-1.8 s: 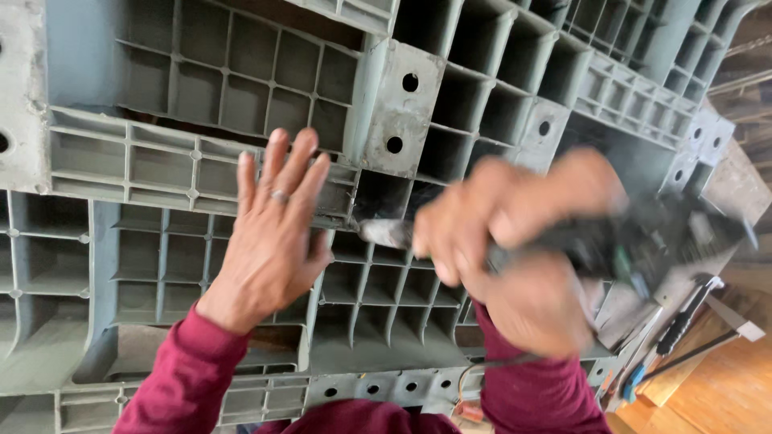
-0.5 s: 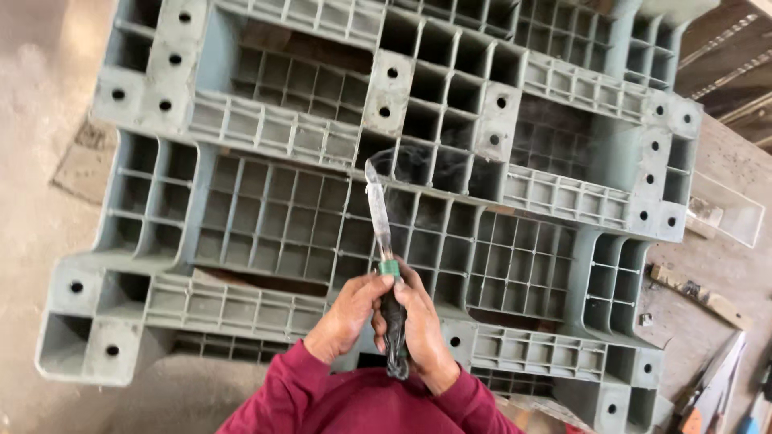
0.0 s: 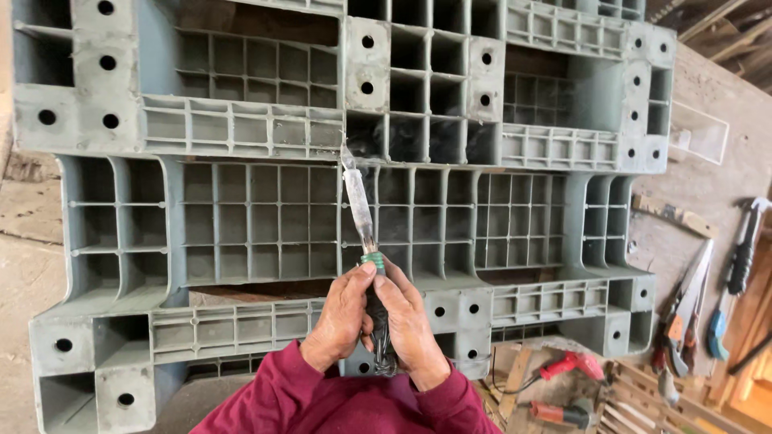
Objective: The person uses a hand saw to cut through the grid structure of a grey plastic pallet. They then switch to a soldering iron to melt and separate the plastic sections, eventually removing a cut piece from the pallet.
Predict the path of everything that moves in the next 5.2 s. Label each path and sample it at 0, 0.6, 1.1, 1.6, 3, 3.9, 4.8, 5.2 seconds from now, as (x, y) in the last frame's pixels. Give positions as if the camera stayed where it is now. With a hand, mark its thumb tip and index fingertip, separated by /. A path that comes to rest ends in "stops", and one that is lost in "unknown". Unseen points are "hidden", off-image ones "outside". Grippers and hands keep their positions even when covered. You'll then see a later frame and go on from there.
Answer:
soldering iron with black and green handle: (372, 256) (361, 248) (367, 248) (357, 254) (386, 252) (382, 253) (357, 256) (355, 260)
left hand: (365, 265)/(381, 282) (354, 258)/(356, 266) (328, 100)/(316, 101) (331, 97)/(318, 104) (327, 103)/(315, 109) stops
right hand: (381, 277)/(366, 257) (360, 277)/(364, 251) (367, 279)/(372, 256) (356, 284)/(359, 257) (382, 286)/(385, 264) (382, 281)/(386, 262) (360, 285)/(360, 263) (355, 289)/(359, 265)

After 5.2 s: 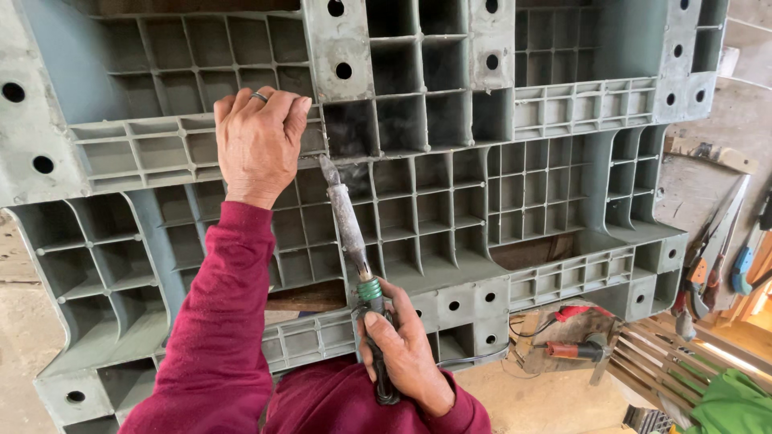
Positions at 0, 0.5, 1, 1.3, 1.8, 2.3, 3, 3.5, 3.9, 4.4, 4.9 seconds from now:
soldering iron with black and green handle: (367, 277) (379, 272) (410, 267) (412, 258) (416, 274) (428, 245) (438, 250) (418, 267) (421, 268) (417, 265) (434, 251)
right hand: (371, 316)/(371, 279) (380, 310)/(384, 274) (406, 316)/(426, 265) (437, 315)/(419, 266) (434, 325)/(434, 266) (455, 290)/(439, 236) (462, 296)/(456, 241) (436, 313)/(427, 266) (436, 309)/(429, 266) (430, 321)/(430, 268) (454, 307)/(443, 257)

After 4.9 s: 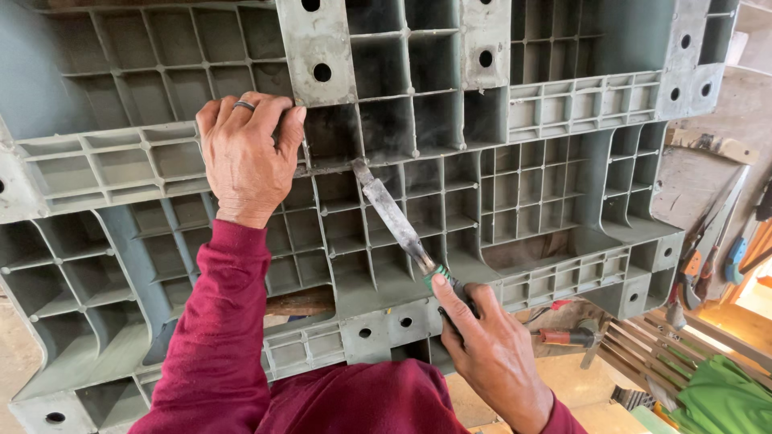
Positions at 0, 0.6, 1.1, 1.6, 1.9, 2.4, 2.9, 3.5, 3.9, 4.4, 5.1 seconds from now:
soldering iron with black and green handle: (432, 269) (457, 262) (459, 253) (445, 260) (436, 260) (429, 282) (420, 273) (504, 271) (527, 244) (544, 218) (535, 214)
left hand: (303, 110)/(285, 113) (299, 112)/(287, 118) (294, 115)/(281, 122) (288, 116)/(277, 121) (288, 115)/(275, 122) (282, 112)/(272, 122) (274, 116)/(265, 124) (345, 189)/(335, 178) (434, 161)/(416, 165) (443, 143)/(444, 128) (443, 130)/(440, 121)
right hand: (450, 326)/(441, 277) (484, 313)/(473, 264) (488, 296)/(471, 248) (475, 299)/(459, 256) (462, 300)/(449, 257) (452, 333)/(447, 278) (440, 323)/(431, 271) (495, 324)/(511, 271) (527, 295)/(545, 245) (565, 275)/(559, 216) (567, 271)/(546, 210)

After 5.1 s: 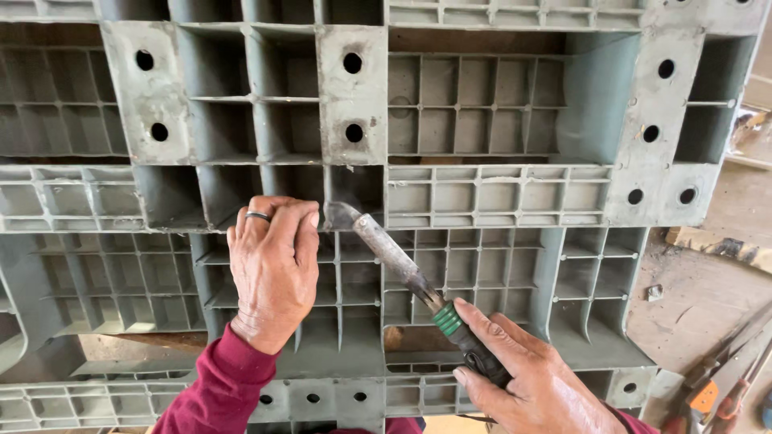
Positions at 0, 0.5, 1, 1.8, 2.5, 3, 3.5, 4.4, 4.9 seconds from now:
soldering iron with black and green handle: (440, 306) (417, 333) (416, 323) (439, 323) (446, 324) (457, 278) (449, 317) (454, 325) (452, 324)
left hand: (312, 221)/(311, 210) (323, 220)/(301, 167) (313, 224)/(304, 179) (326, 228)/(322, 224) stops
right hand: (463, 382)/(458, 301) (432, 411)/(440, 325) (453, 383)/(443, 327) (462, 382)/(455, 329) (480, 368)/(466, 329) (503, 314)/(471, 278) (486, 357)/(466, 317) (491, 369)/(471, 322) (485, 368)/(467, 331)

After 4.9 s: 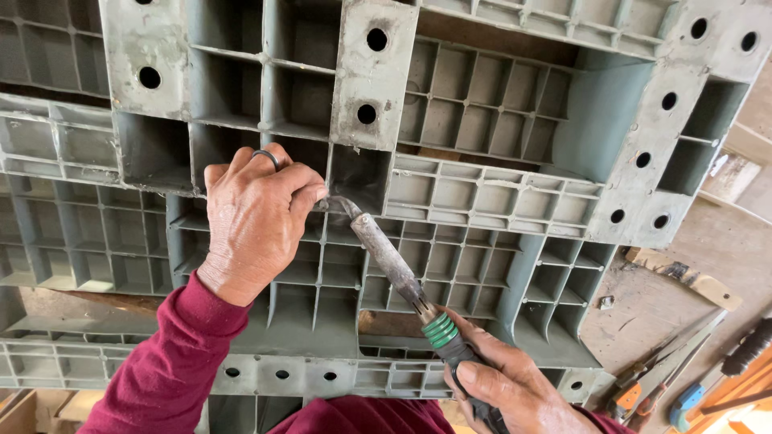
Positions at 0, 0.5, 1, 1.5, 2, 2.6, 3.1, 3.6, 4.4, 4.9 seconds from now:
soldering iron with black and green handle: (433, 317) (440, 312) (436, 309) (404, 313) (391, 284) (396, 280) (393, 271) (376, 281) (377, 286) (381, 285)
left hand: (322, 191)/(316, 188) (327, 187)/(321, 188) (324, 187)/(316, 185) (298, 152)/(271, 88) (310, 183)/(271, 83) (309, 182)/(280, 96) (308, 173)/(293, 120) (307, 169)/(291, 118) (294, 147)/(272, 75) (310, 185)/(283, 67)
right hand: (463, 369)/(443, 324) (477, 360)/(454, 319) (467, 357)/(443, 311) (410, 371)/(418, 305) (395, 335)/(410, 275) (403, 327)/(417, 265) (398, 316)/(414, 254) (380, 329)/(386, 273) stops

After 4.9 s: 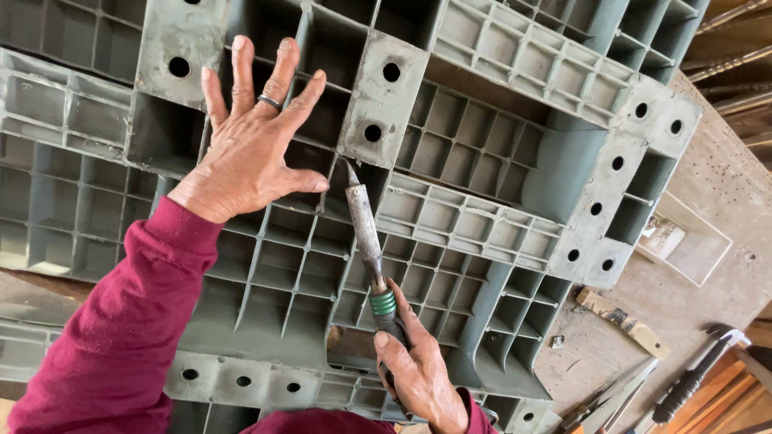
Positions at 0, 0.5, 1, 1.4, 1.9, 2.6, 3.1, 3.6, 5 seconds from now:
soldering iron with black and green handle: (380, 291) (386, 296) (384, 295) (383, 294) (381, 292) (387, 290) (391, 293) (393, 292) (392, 301)
right hand: (380, 335)/(387, 285) (394, 353)/(393, 297) (394, 344)/(388, 290) (390, 344)/(390, 291) (387, 343)/(388, 291) (400, 342)/(394, 293) (402, 343)/(398, 291) (405, 339)/(402, 290) (406, 353)/(401, 306)

